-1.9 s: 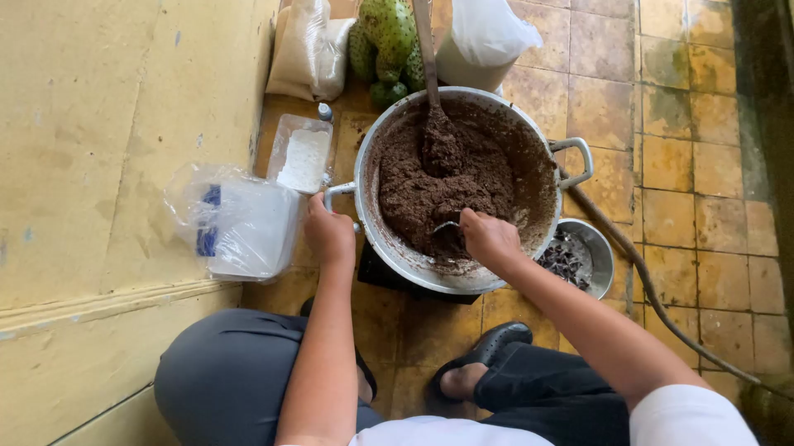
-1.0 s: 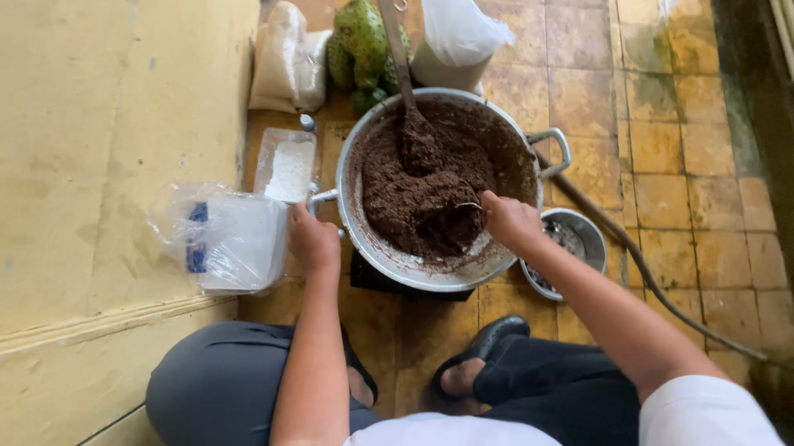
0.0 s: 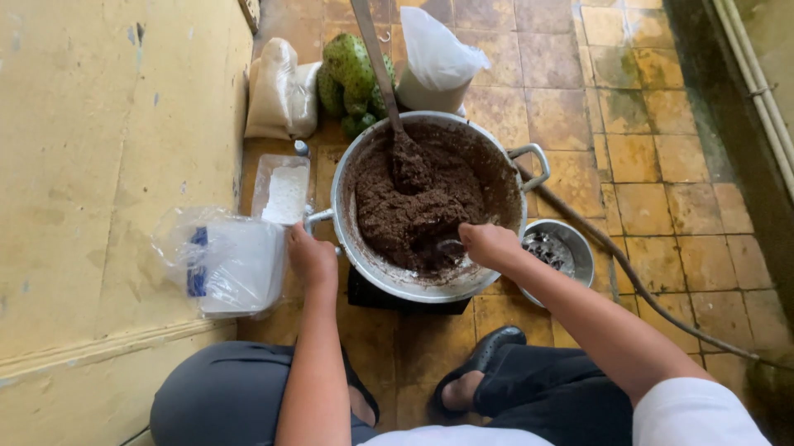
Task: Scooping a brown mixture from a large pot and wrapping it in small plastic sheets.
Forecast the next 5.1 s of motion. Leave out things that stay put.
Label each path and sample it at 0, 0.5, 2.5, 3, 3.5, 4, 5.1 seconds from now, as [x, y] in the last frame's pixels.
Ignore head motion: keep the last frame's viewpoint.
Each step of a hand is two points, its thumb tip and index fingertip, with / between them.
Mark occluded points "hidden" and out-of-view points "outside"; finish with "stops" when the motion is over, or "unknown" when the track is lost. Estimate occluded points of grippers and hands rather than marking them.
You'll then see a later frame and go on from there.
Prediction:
metal spoon: [453, 244] [476, 235] [484, 259] stops
small square clear plastic tub: hidden hidden [277, 423] [314, 298] [315, 283] stops
left hand: [311, 242]/[303, 226] [312, 244]/[304, 227] outside [291, 318]/[292, 318] [307, 297]/[296, 290] [316, 290]/[320, 279] [298, 276]/[297, 251]
right hand: [470, 245]/[468, 243] [490, 243]/[490, 234] [513, 243]/[500, 240] [484, 328]/[470, 323] [465, 365]/[455, 359] [478, 358]/[465, 350] [333, 280]/[324, 249]

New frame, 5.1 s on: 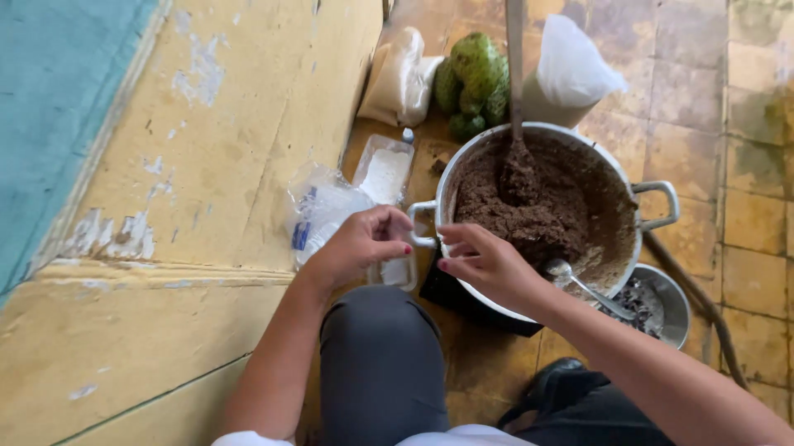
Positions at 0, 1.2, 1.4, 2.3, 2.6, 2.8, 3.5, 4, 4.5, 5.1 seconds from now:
metal spoon: [581, 286] [563, 260] [557, 262] [541, 280] [547, 277] [545, 285] [567, 271] [645, 286] [621, 320] [625, 317]
small clear plastic wrapper sheet: [422, 239] [515, 326] [518, 329] [502, 311] [504, 301] [503, 304] [497, 285] [552, 276] [570, 286] [568, 270]
left hand: [408, 252]/[411, 229] [509, 324]/[503, 301] [507, 323]/[515, 314] [490, 314]/[499, 297] [492, 312]/[498, 295] [492, 312]/[497, 296] [482, 300]/[483, 280] [537, 289]/[531, 254] [563, 309]/[553, 261] [552, 297]/[544, 251]
right hand: [444, 265]/[440, 233] [604, 285]/[582, 270] [562, 282]/[559, 271] [555, 304]/[545, 295] [562, 294]/[553, 287] [559, 295]/[552, 292] [593, 268]/[581, 266] [681, 348]/[676, 335] [646, 405]/[640, 383] [630, 382]/[635, 363]

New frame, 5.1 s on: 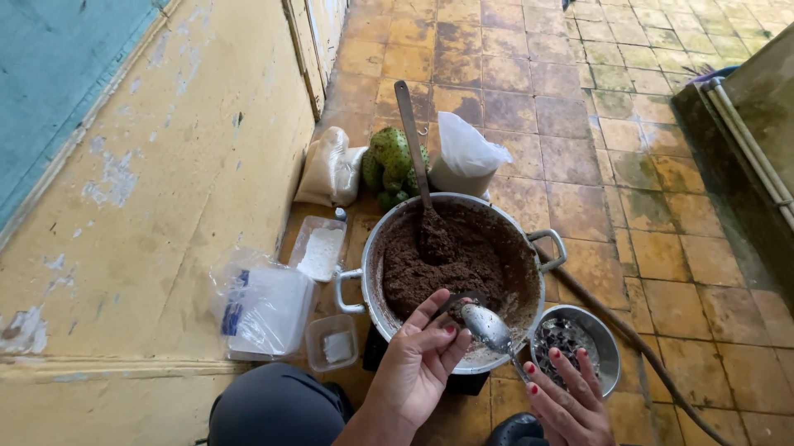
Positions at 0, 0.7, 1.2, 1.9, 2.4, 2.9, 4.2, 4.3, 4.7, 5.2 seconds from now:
metal spoon: [501, 339] [483, 327] [490, 334] [490, 334] [490, 334] [490, 334] [490, 334] [490, 334] [490, 334] hidden
small clear plastic wrapper sheet: [463, 308] [451, 312] [466, 338] [475, 334] [476, 340] [483, 336] [504, 380] [511, 387] [501, 380] [476, 349]
left hand: [450, 335]/[444, 295] [440, 325]/[430, 290] [455, 341]/[456, 308] [457, 337]/[455, 309] [457, 335]/[464, 320] [462, 347]/[471, 321] [496, 377]/[493, 370] [500, 388]/[494, 372] [498, 389]/[509, 371] [475, 361]/[481, 337]
right hand: [530, 405]/[527, 384] [512, 365]/[499, 344] [502, 326]/[487, 322] [495, 343]/[485, 334] [498, 346]/[479, 330] [504, 340]/[480, 323] [523, 357]/[516, 365] [519, 361]/[516, 369] [519, 349]/[504, 341] [486, 356]/[480, 338]

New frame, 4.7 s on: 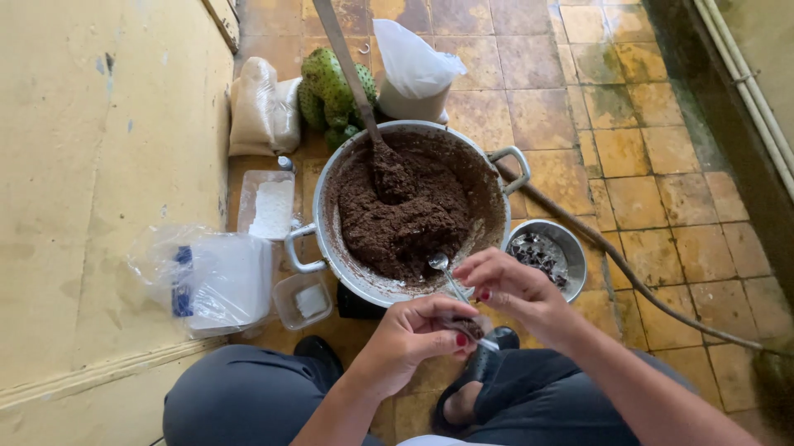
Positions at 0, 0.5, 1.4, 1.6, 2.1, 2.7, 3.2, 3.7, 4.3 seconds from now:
small clear plastic wrapper sheet: [466, 328] [437, 301] [405, 286] [407, 284] [393, 282] [379, 270] [390, 268] [399, 277] [405, 285]
left hand: [464, 339]/[474, 316] [436, 317]/[441, 289] [405, 291]/[407, 266] [407, 291]/[410, 265] [410, 291]/[406, 261] [351, 258]/[386, 244] [366, 263]/[395, 244] [392, 270]/[399, 250] [394, 276]/[398, 271]
right hand: [482, 294]/[466, 288] [449, 307]/[441, 288] [425, 285]/[362, 264] [418, 283]/[363, 261] [401, 270]/[370, 230] [382, 294]/[391, 274] [398, 279]/[397, 262] [413, 269]/[409, 269] [417, 281]/[412, 282]

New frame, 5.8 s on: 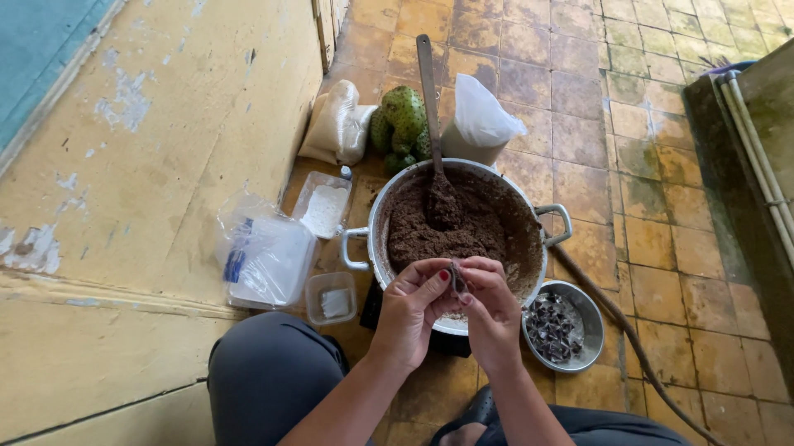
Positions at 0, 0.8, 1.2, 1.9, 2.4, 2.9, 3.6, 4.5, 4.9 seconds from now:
small clear plastic wrapper sheet: [455, 280] [469, 287] [475, 292] [475, 299] [479, 301] [478, 303] [473, 304] stops
left hand: [444, 275]/[449, 267] [460, 291]/[462, 276] [464, 299]/[469, 286] [466, 303]/[471, 295] [469, 309]/[472, 298] [469, 308]/[476, 296] [462, 302]/[472, 291] [465, 308]/[461, 305] [463, 308]/[465, 297]
right hand: [465, 295]/[461, 274] [482, 298]/[475, 283] [493, 297]/[481, 287] [487, 308]/[480, 297] [493, 309]/[486, 302] [490, 311]/[481, 298] [501, 294]/[486, 266] [490, 303]/[479, 295] [490, 305]/[487, 295]

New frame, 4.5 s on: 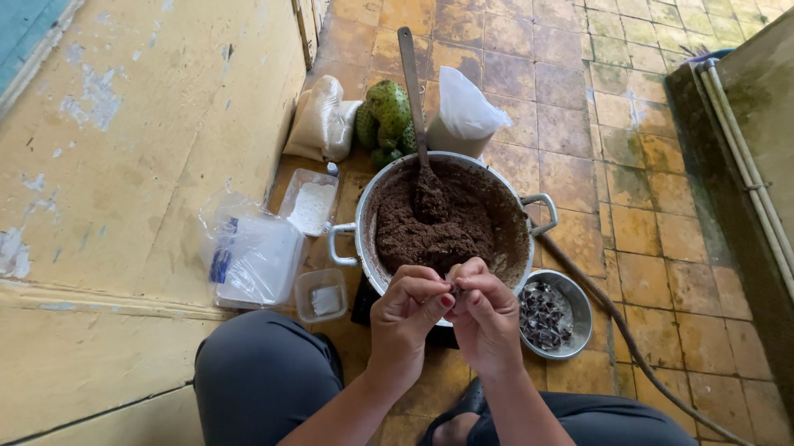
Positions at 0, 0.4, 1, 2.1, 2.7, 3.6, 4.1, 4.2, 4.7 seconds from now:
small clear plastic wrapper sheet: [457, 291] [456, 293] [456, 293] [450, 285] [444, 281] [459, 265] [564, 266] [571, 285] [542, 306]
left hand: [450, 300]/[445, 297] [448, 300]/[450, 289] [451, 302]/[451, 290] [449, 304]/[449, 299] [447, 297]/[448, 294] [462, 274]/[460, 253] [489, 268]/[490, 239] [487, 265]/[489, 238] [419, 250]/[412, 222]
right hand: [474, 294]/[463, 286] [474, 296]/[471, 286] [463, 298]/[464, 290] [460, 300]/[456, 295] [456, 296]/[454, 292] [472, 269]/[464, 252] [591, 264]/[572, 255] [584, 269]/[583, 273] [541, 311]/[547, 302]

